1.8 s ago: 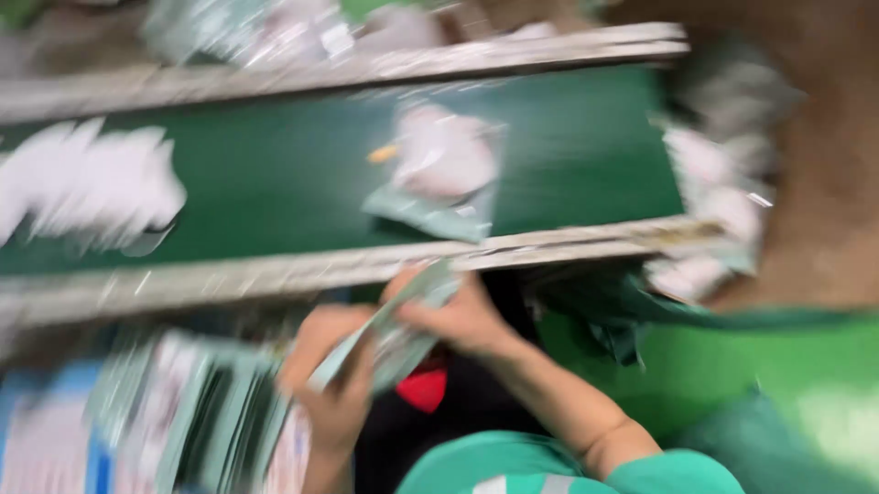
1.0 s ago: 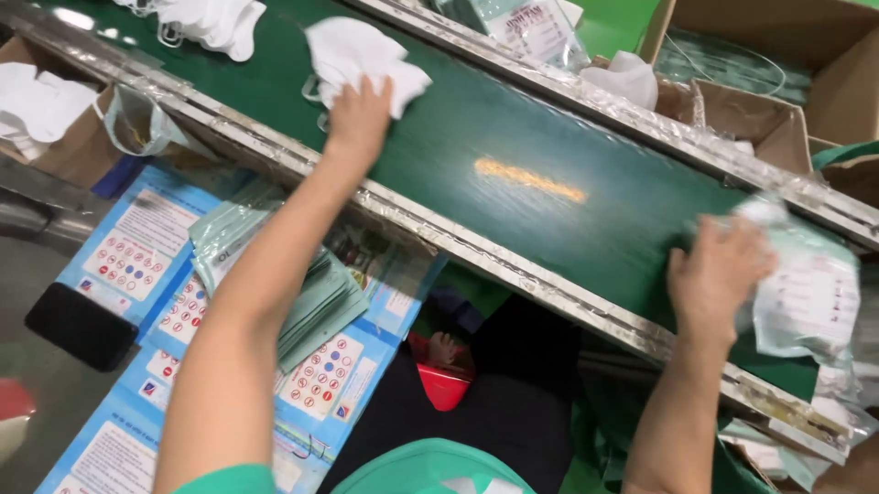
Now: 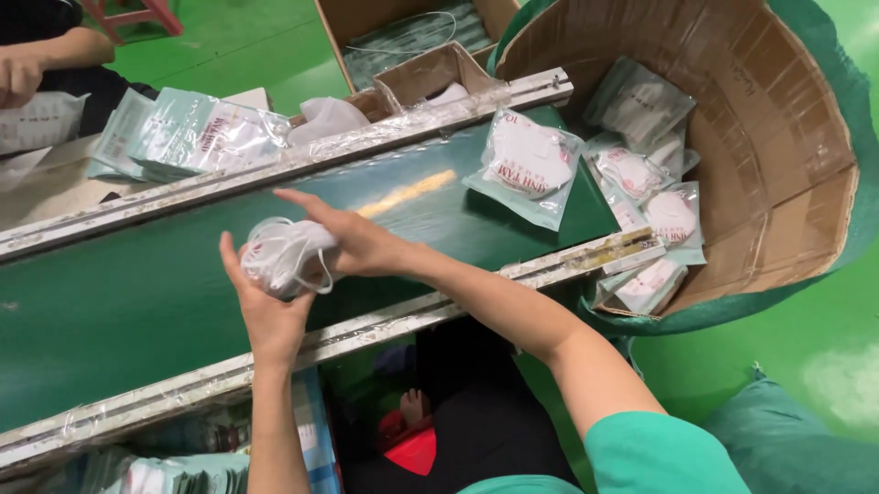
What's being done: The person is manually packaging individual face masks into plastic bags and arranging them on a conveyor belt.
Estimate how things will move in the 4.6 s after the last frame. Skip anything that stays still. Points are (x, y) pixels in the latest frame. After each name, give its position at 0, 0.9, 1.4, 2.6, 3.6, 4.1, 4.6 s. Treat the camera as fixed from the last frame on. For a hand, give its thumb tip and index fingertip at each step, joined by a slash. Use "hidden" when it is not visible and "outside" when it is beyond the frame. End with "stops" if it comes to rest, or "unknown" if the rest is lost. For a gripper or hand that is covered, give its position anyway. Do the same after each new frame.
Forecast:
stack of white face masks: (288, 257) (227, 304) (211, 302) outside hidden hidden hidden
pale green plastic mask bag: (148, 478) (148, 478) (149, 480) (135, 488) (281, 420) (315, 431) (306, 456)
left hand: (319, 273)/(232, 232) (291, 323)/(207, 308) outside outside/(178, 493) unknown
right hand: (307, 280)/(279, 189) (289, 243)/(274, 230) (259, 255)/(246, 237) (199, 455)/(198, 407) (281, 447)/(279, 403) (309, 399)/(317, 399) (313, 413)/(316, 409)

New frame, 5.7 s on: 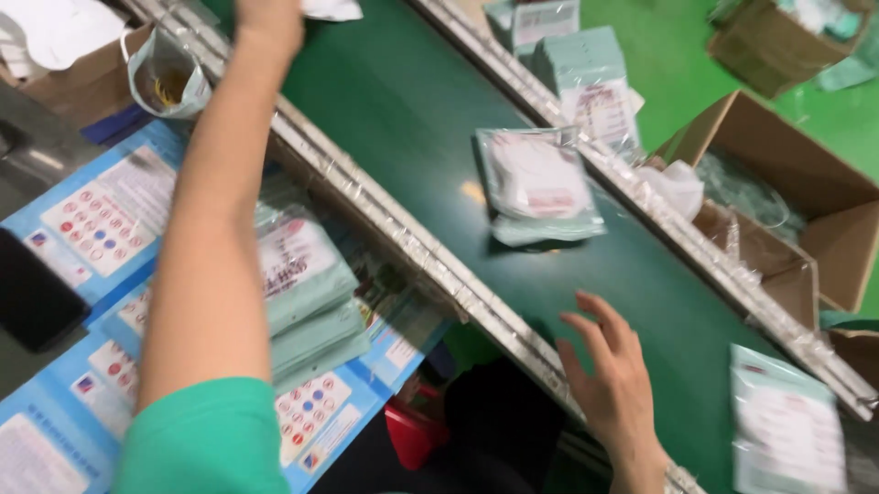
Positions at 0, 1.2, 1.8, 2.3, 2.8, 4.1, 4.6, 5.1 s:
stack of white face masks: (327, 10) (618, 248) (613, 256) (587, 267) (453, 324) (474, 372) (644, 470) outside
pale green plastic mask bag: (293, 261) (293, 261) (293, 261) (293, 261) (305, 234) (313, 215) (466, 299) (450, 369)
left hand: (340, 20)/(339, 7) (511, 214)/(528, 157) (539, 259)/(499, 150) (433, 274)/(433, 269) (332, 273)/(336, 273) (400, 295)/(379, 263) (510, 442)/(523, 428) (435, 412)/(436, 382)
right hand: (562, 348)/(568, 317) (516, 277)/(607, 174) (524, 246)/(595, 164) (615, 220)/(615, 189) (489, 250)/(485, 220) (471, 336)/(460, 305) (561, 368)/(573, 343) (584, 396)/(610, 378)

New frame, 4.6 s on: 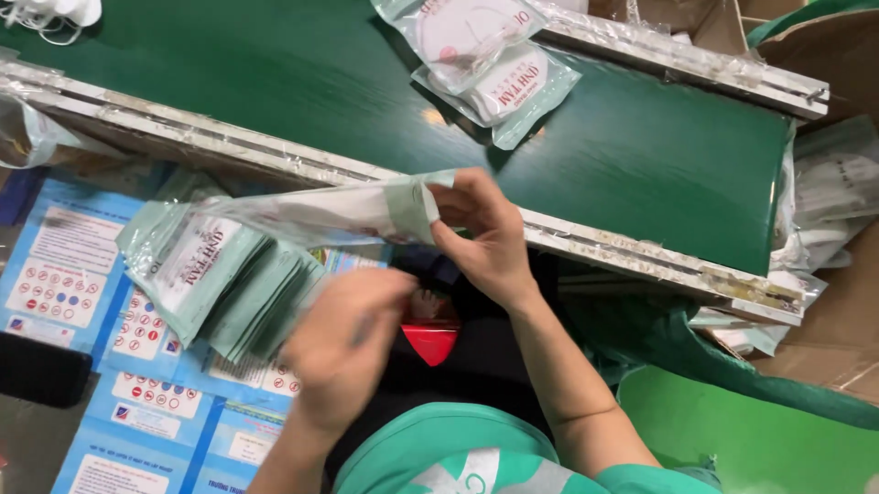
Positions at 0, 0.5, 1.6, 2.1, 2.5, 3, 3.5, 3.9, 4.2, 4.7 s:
stack of white face masks: (360, 209) (351, 268) hidden hidden hidden hidden hidden hidden hidden hidden
pale green plastic mask bag: (343, 209) (340, 270) (631, 126) (641, 166) stops
stack of white face masks: hidden outside hidden (93, 11) (342, 102) (387, 107) (393, 104) (366, 111) (327, 138) (180, 325)
pale green plastic mask bag: (190, 261) (190, 261) (190, 261) (190, 261) (190, 261) (190, 261) (190, 261) (190, 261) (180, 272) (165, 267)
left hand: (395, 297)/(392, 277) (276, 289)/(279, 268) (243, 73)/(175, 5) (159, 33)/(148, 25) (356, 122)/(325, 61) (388, 155)/(344, 80) (419, 164)/(357, 65) (387, 144)/(307, 78) (227, 275)/(217, 269) (218, 286)/(206, 270)
right hand: (429, 218)/(428, 190) (442, 227)/(454, 198) (548, 148)/(575, 125) (428, 159)/(412, 126) (393, 123)/(382, 80) (385, 149)/(409, 25) (386, 156)/(415, 31) (397, 95)/(381, 59) (385, 103)/(374, 88) (258, 255)/(251, 240)

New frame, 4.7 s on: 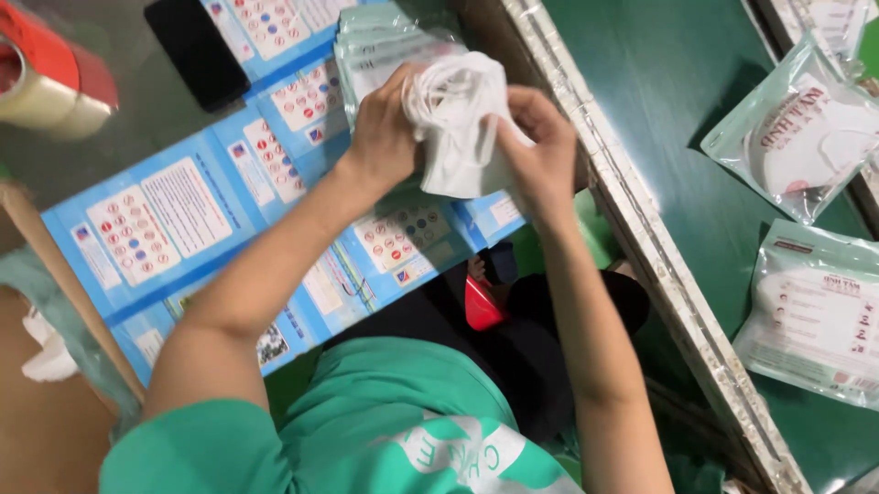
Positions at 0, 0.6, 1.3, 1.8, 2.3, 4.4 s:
stack of white face masks: (456, 121) (513, 119) (566, 117) (634, 214) (613, 268) hidden
pale green plastic mask bag: (391, 69) (460, 60) (511, 86) (582, 194) (571, 247) (834, 354)
left hand: (433, 117)/(440, 98) (518, 164)/(511, 159) (546, 173)/(547, 153) (637, 245)/(680, 200) (596, 196)/(603, 189) unknown
right hand: (496, 120)/(495, 104) (544, 128)/(560, 105) (577, 201)/(563, 186) (615, 239)/(650, 216) (717, 247)/(711, 250) unknown

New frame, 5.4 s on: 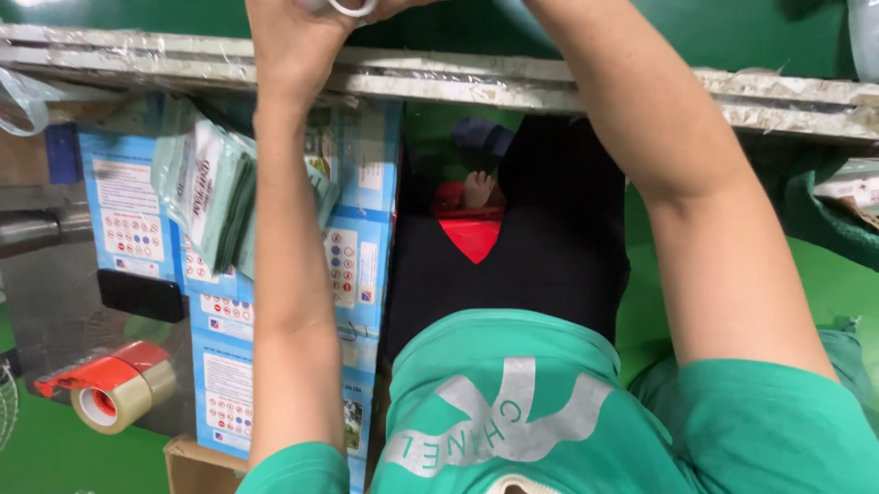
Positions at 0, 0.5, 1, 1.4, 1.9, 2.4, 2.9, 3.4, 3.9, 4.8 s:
stack of white face masks: (343, 7) outside outside outside outside outside outside outside (208, 185) (293, 133)
pale green plastic mask bag: (196, 178) (196, 178) (196, 178) (196, 178) (196, 178) (196, 178) (196, 178) (166, 175) (123, 187) (187, 95)

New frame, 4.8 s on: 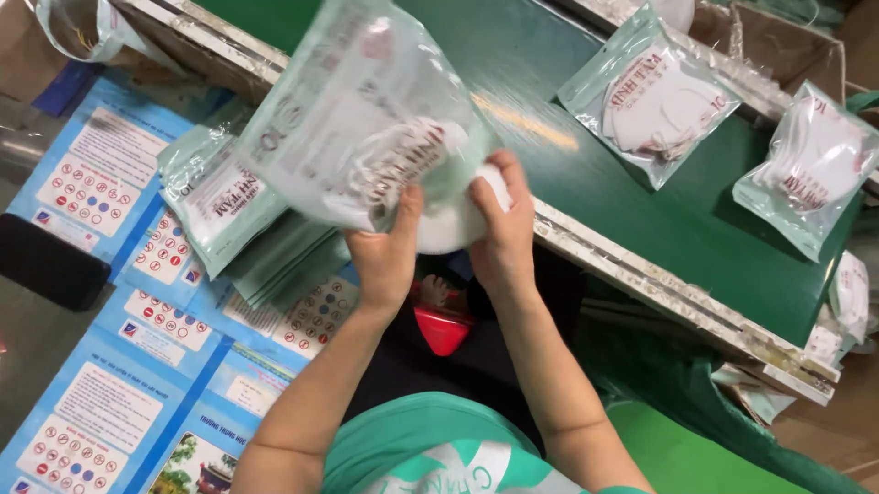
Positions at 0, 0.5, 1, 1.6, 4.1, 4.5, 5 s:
stack of white face masks: (433, 185) (430, 171) (459, 214) (502, 278) hidden hidden hidden
pale green plastic mask bag: (364, 123) (407, 171) (448, 260) (450, 267) (770, 194) stops
stack of white face masks: hidden hidden hidden hidden (402, 40) (408, 68) (483, 86)
left hand: (418, 192)/(402, 165) (508, 308)/(506, 298) (491, 279)/(495, 255) (428, 242)/(426, 225) unknown
right hand: (472, 183)/(484, 154) (516, 203)/(501, 190) (485, 293)/(488, 271) (572, 225)/(575, 228) (454, 98)/(412, 47) (441, 114)/(433, 35) (489, 116)/(489, 69)

